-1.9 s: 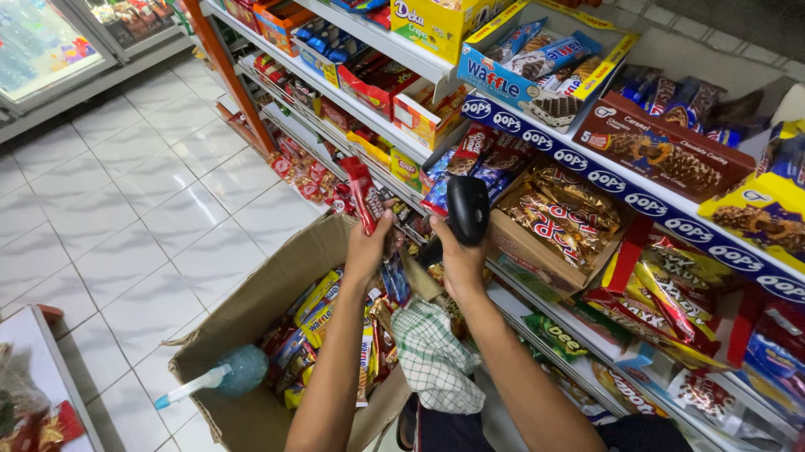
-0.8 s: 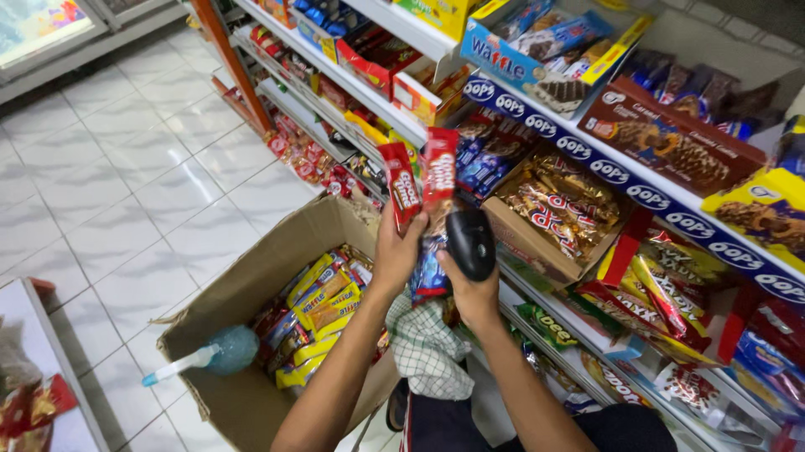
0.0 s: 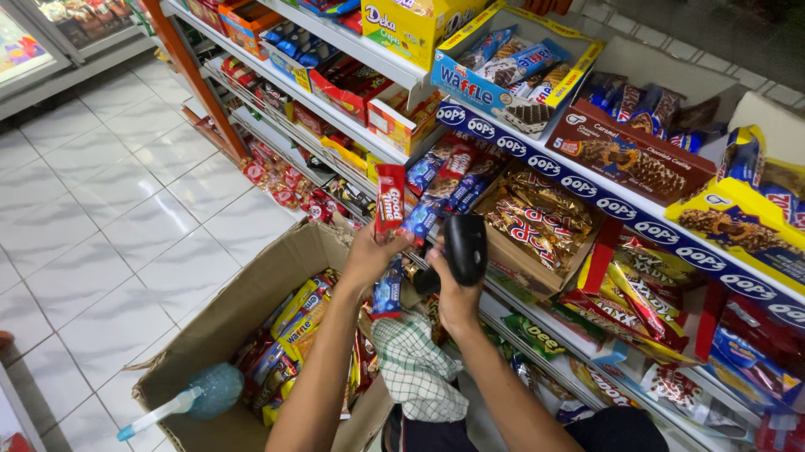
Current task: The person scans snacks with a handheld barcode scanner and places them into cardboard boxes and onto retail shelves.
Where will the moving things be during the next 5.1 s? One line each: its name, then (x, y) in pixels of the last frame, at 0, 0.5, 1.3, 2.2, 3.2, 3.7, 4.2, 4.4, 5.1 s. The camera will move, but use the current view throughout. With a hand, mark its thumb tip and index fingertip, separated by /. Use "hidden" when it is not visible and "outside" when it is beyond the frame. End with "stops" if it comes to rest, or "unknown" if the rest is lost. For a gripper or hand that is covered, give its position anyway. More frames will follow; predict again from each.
black handheld barcode scanner: (464, 250) (449, 249) (470, 243) (460, 248) (429, 248) (415, 255) (326, 301) (331, 315) (343, 327)
red and blue Good Time cookie pack: (389, 239) (395, 232) (450, 197) (443, 185) (443, 185) (443, 185) hidden hidden hidden
red and blue Good Time cookie pack: (436, 195) (433, 171) (433, 171) (433, 171) (433, 171) (433, 171) hidden hidden hidden
left hand: (411, 235)/(409, 227) (395, 227)/(380, 206) (427, 217)/(425, 203) (406, 230)/(404, 212) (409, 231)/(405, 204) (385, 251)/(383, 218) (316, 320)/(309, 318) (324, 329)/(329, 321) (360, 329)/(345, 321)
right hand: (432, 252)/(447, 234) (424, 260)/(432, 232) (442, 246)/(452, 231) (427, 247)/(438, 239) (409, 258)/(424, 234) (392, 269)/(406, 251) (340, 316)/(326, 298) (348, 318)/(335, 310) (362, 324)/(342, 323)

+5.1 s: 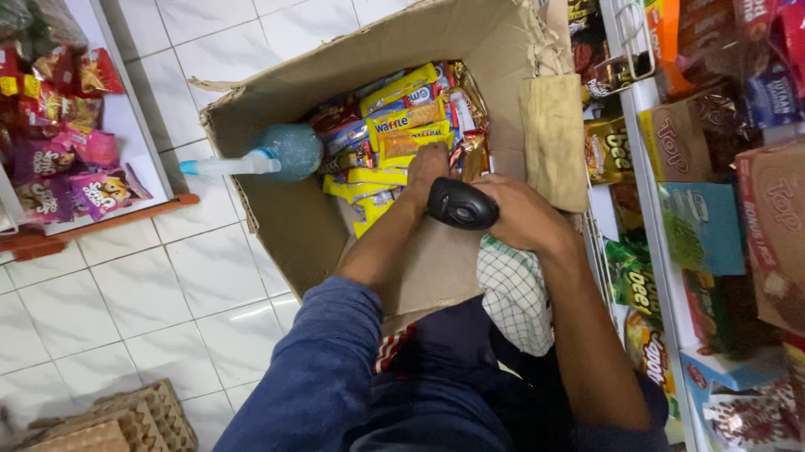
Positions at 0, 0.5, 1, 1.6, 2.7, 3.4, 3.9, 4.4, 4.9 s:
black handheld barcode scanner: (462, 205) (466, 199) (468, 193) (588, 240) (673, 422) (599, 436) (587, 422) (600, 439) outside
white and green checkered cloth: (516, 293) (516, 293) (516, 293) (516, 293) (589, 315) (570, 380) (564, 373) (573, 395) (602, 413)
red and yellow Maxx bar: hidden hidden (445, 127) (420, 205) (476, 324) (561, 360) (550, 345) (571, 362) (558, 393)
gold Top chocolate bar: hidden hidden hidden (463, 226) (514, 309) (617, 356) (602, 347) (617, 366) (596, 383)
left hand: (453, 172)/(442, 150) (467, 144)/(457, 129) (459, 147)/(452, 120) (463, 201)/(460, 160) (517, 316)/(507, 279) (586, 379)/(589, 360) (577, 359)/(582, 349) (597, 380)/(605, 362) (597, 379)/(608, 372)
right hand: (486, 218)/(464, 200) (475, 215)/(464, 192) (478, 217)/(474, 189) (534, 261)/(573, 241) (615, 404)/(656, 382) (557, 424)/(574, 424) (550, 415)/(569, 414) (562, 430)/(582, 430) (596, 441)/(615, 442)

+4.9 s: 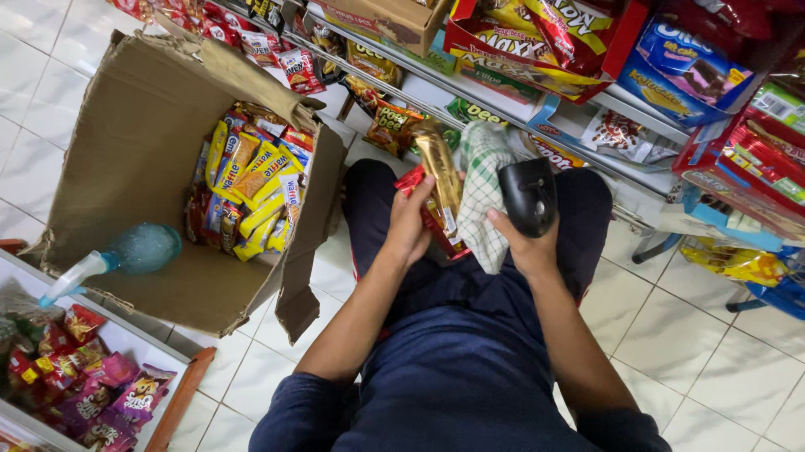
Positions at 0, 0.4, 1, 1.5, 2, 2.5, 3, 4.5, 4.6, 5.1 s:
black handheld barcode scanner: (528, 197) (509, 212) (495, 232) (460, 234) (442, 215) (320, 182) (325, 177) (506, 192) (507, 190) (497, 197)
white and green checkered cloth: (484, 195) (478, 200) (475, 190) (459, 186) (406, 193) (301, 184) (309, 179) stops
red and yellow Maxx bar: (431, 216) (439, 190) (435, 176) (410, 184) (368, 217) (310, 246) (334, 235) (468, 238) (471, 238) (442, 195)
gold Top chocolate bar: (441, 182) (440, 163) (431, 152) (380, 163) (315, 183) (229, 242) (262, 234) (442, 213) (448, 216) (407, 195)
left hand: (430, 178)/(443, 167) (423, 170)/(449, 155) (407, 166)/(445, 153) (420, 171)/(412, 161) (363, 199)/(351, 190) (265, 232)/(272, 230) (296, 222)/(301, 219) (457, 228)/(454, 220) (466, 224)/(461, 216) (439, 196)/(438, 192)
right hand: (492, 215)/(508, 201) (478, 229)/(502, 206) (464, 238)/(495, 206) (443, 234)/(459, 207) (421, 232)/(434, 183) (325, 206)/(310, 168) (320, 203)/(317, 169) (466, 210)/(487, 194) (470, 209)/(482, 192) (470, 219)/(476, 202)

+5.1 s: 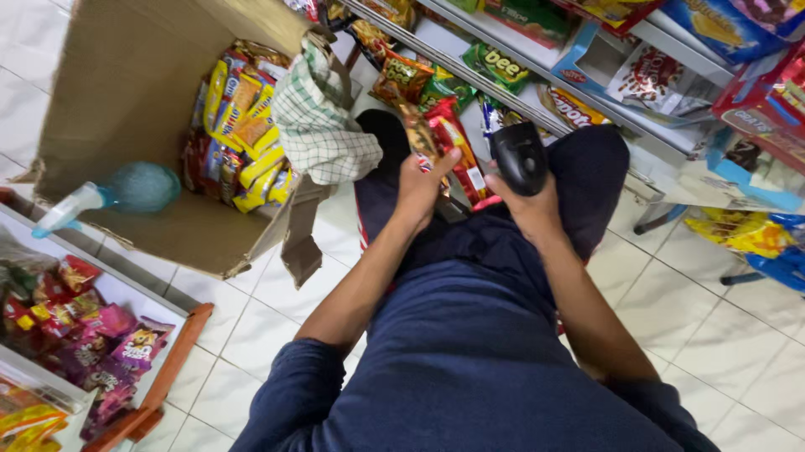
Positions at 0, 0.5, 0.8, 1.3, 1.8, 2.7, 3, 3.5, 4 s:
black handheld barcode scanner: (519, 159) (541, 149) (504, 183) (532, 182) (587, 165) (740, 47) outside (712, 33) (678, 6)
red and yellow Maxx bar: (460, 156) (448, 145) (442, 133) (453, 148) (520, 158) (663, 4) outside outside outside
gold Top chocolate bar: (424, 153) (430, 171) (435, 168) (423, 167) (487, 192) (555, 62) (533, 55) (535, 62) (525, 71)
left hand: (458, 156)/(456, 152) (459, 157)/(455, 149) (446, 141)/(444, 135) (465, 157)/(460, 145) (497, 166)/(509, 141) (529, 84)/(570, 12) (516, 73)/(546, 14) (514, 76)/(550, 13) (516, 83)/(545, 28)
right hand: (489, 182)/(496, 164) (504, 164)/(515, 156) (476, 203)/(483, 197) (499, 195)/(504, 186) (538, 203)/(562, 155) (672, 63)/(727, 17) (633, 22)/outside (655, 31)/outside (626, 15)/outside

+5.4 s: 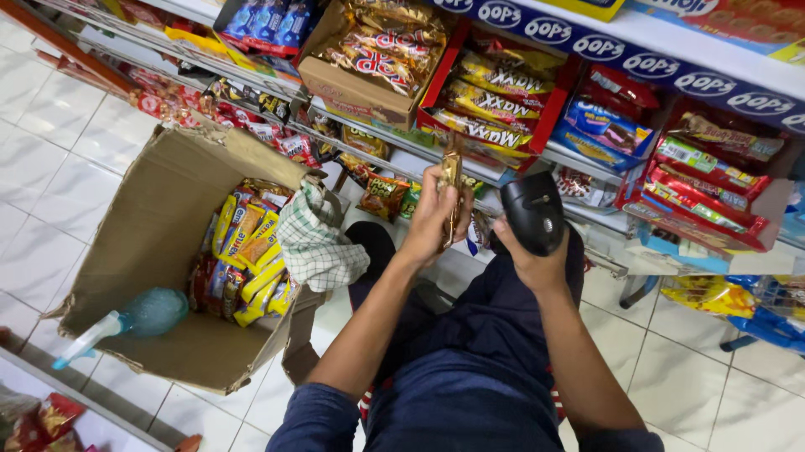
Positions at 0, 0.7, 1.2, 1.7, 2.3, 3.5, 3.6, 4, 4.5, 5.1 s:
black handheld barcode scanner: (533, 215) (478, 246) (486, 244) (500, 235) (480, 165) (357, 172) (316, 185) (232, 242) (274, 256) (276, 256)
gold Top chocolate bar: (450, 191) (407, 196) (426, 216) (447, 224) (384, 138) (355, 69) stops
left hand: (454, 188)/(459, 175) (407, 195)/(409, 183) (446, 228)/(431, 210) (424, 216)/(411, 185) (355, 138)/(333, 124) (309, 190)/(297, 164) (265, 207)/(254, 190) (246, 250)/(234, 245) (285, 260)/(274, 252) (288, 258)/(280, 260)
right hand: (497, 225)/(506, 213) (454, 266)/(463, 255) (462, 263)/(465, 239) (466, 267)/(479, 223) (446, 182)/(459, 152) (338, 201)/(331, 178) (306, 218)/(294, 195) (252, 243)/(227, 238) (286, 252)/(275, 255) (288, 250)/(277, 253)

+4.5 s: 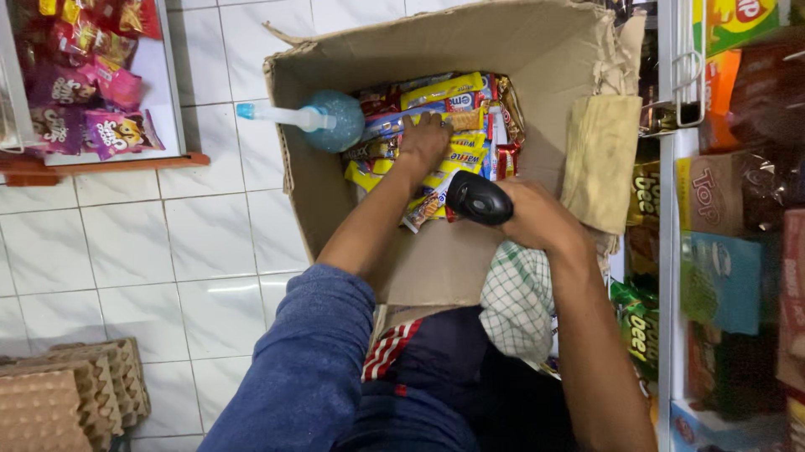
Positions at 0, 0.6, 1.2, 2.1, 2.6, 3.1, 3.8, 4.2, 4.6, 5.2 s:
black handheld barcode scanner: (479, 200) (482, 204) (568, 273) (622, 437) (629, 447) (611, 445) (594, 437) outside (627, 449) (643, 447)
yellow Waffle snack pack: (458, 148) (469, 152) (500, 216) (610, 440) outside (602, 422) (604, 427) (612, 433) outside outside
yellow Waffle snack pack: (455, 164) (466, 163) (520, 230) (592, 427) (585, 408) (541, 396) (543, 401) (567, 390) (604, 428) outside
left hand: (444, 151)/(446, 130) (454, 163)/(444, 149) (478, 208)/(480, 167) (558, 405)/(585, 369) (562, 402)/(575, 380) (562, 355)/(566, 326) (563, 361)/(566, 333) (568, 375)/(576, 354) (573, 395)/(595, 347) (585, 397)/(613, 396)
right hand: (492, 215)/(482, 202) (496, 218)/(487, 205) (555, 271)/(599, 254) (575, 407)/(607, 397) (583, 420)/(615, 407) (570, 435)/(586, 419) (555, 429)/(559, 412) (589, 439)/(611, 428) (579, 425)/(611, 411) (597, 418)/(624, 414)

